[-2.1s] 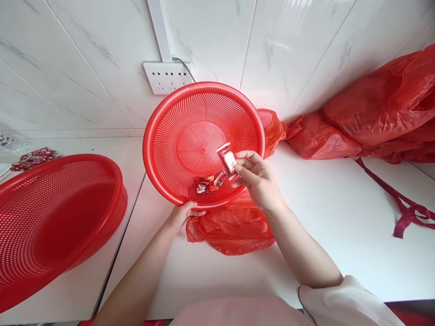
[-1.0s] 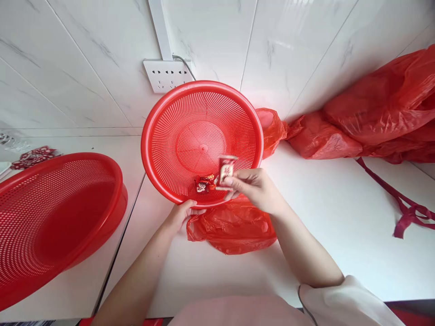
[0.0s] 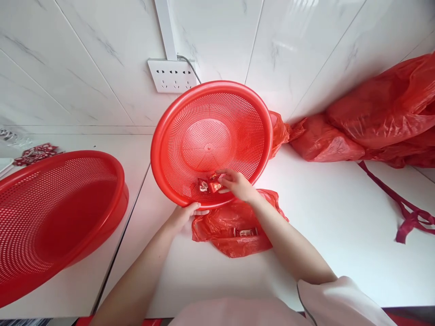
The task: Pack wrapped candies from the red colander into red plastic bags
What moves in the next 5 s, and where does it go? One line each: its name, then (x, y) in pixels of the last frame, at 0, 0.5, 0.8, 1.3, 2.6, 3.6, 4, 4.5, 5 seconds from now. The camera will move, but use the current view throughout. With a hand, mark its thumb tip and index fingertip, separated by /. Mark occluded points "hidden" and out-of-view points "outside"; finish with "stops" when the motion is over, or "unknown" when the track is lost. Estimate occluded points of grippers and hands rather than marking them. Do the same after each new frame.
small orange-red candy: (215, 187) (222, 170) (236, 169) (237, 171) (240, 170) (232, 160) (232, 172) (246, 215) (246, 215)
dark red candy packet: (203, 186) (203, 186) (203, 186) (203, 186) (203, 186) (203, 186) (203, 186) (203, 186) (219, 193)
right hand: (218, 179)/(215, 172) (226, 179)/(223, 166) (239, 161)/(225, 162) (235, 170)/(224, 163) (245, 159)/(234, 162) (239, 161)/(237, 162) (241, 167)/(237, 170) (219, 189)/(212, 179) (218, 197)/(213, 197)

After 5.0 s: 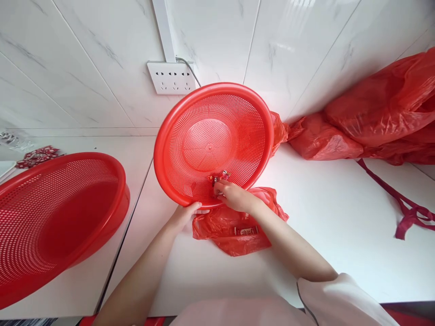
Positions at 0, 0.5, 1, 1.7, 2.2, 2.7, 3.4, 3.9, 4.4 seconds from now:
dark red candy packet: (220, 192) (222, 186) (231, 161) (233, 184) (248, 220) stops
dark brown wrapped candy: (217, 180) (217, 180) (217, 180) (217, 180) (217, 180) (210, 187) (230, 166) (233, 170) (250, 226)
right hand: (219, 196)/(214, 196) (223, 182)/(217, 177) (236, 170)/(232, 163) (236, 181)/(247, 180) (235, 188)/(225, 187) (216, 192)/(212, 180) (232, 170)/(226, 167) (237, 167)/(231, 165) (237, 184)/(233, 187)

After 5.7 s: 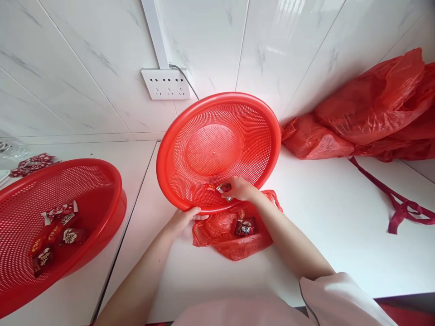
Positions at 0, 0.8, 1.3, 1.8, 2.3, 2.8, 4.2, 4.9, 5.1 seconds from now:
red plastic colander: (218, 152) (209, 150) (207, 150) (207, 150) (209, 150) stops
long gold-edged candy: (224, 189) (233, 166) (225, 169) (229, 166) (239, 220) stops
small orange-red candy: (211, 187) (211, 187) (211, 187) (211, 187) (211, 187) (211, 183) (223, 176) (223, 181) (223, 196)
right hand: (221, 194)/(224, 191) (237, 163)/(236, 168) (225, 172)/(222, 171) (228, 169)/(230, 167) (230, 191)/(225, 187) (213, 183)/(207, 179) (225, 184)/(221, 173) (224, 189)/(221, 180) (227, 202)/(222, 196)

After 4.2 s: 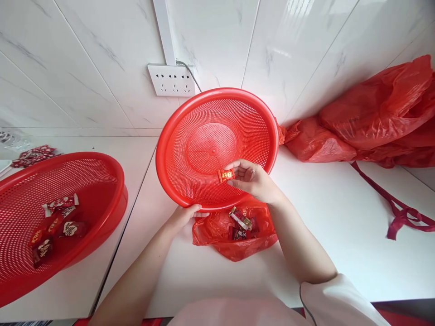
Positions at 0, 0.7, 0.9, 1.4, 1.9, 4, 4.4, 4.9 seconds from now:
red plastic colander: (217, 149) (217, 149) (217, 149) (202, 144) (247, 106) (14, 230) (14, 215) (14, 215)
red plastic bag: (235, 230) (235, 230) (235, 230) (235, 230) (235, 230) (235, 230) (235, 230) (242, 237)
small orange-red candy: (226, 175) (225, 179) (225, 194) (230, 227) stops
left hand: (203, 204)/(208, 197) (204, 204)/(209, 199) (204, 204)/(208, 199) (192, 200)/(198, 198) (188, 216)/(184, 188) (170, 196)/(157, 182) (178, 205)/(170, 194) (201, 236)/(196, 244)
right hand: (229, 182)/(225, 171) (227, 187)/(224, 178) (230, 200)/(225, 194) (255, 195)/(244, 186) (283, 164)/(299, 151) (96, 234)/(98, 215) (111, 294)/(92, 271) (270, 204)/(271, 190)

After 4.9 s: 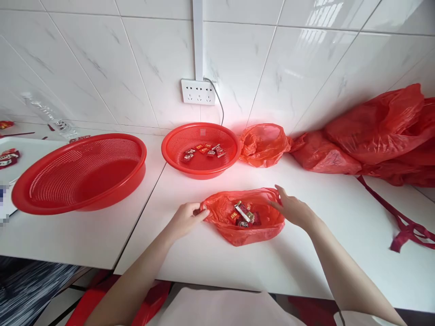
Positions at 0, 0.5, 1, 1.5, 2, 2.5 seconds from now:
red plastic bag: (244, 216) (254, 178) (236, 187) (222, 176) (232, 174) (247, 168)
left hand: (211, 210)/(205, 218) (203, 136)/(209, 121) (238, 145)/(234, 163) (232, 168)/(237, 163) (224, 159)/(233, 158) (206, 163)/(193, 170)
right hand: (271, 197)/(274, 187) (310, 141)/(316, 139) (242, 152)/(235, 146) (241, 180)/(236, 180) (237, 156)/(231, 153) (285, 135)/(281, 158)

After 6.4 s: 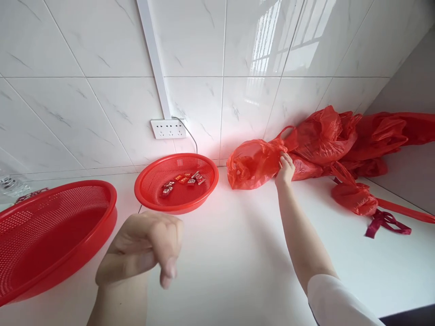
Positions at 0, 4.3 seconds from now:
red plastic bag: (256, 164) (248, 184)
left hand: (160, 265)/(170, 284) (191, 195)/(194, 191)
right hand: (280, 157)/(279, 152) (255, 219)/(247, 216)

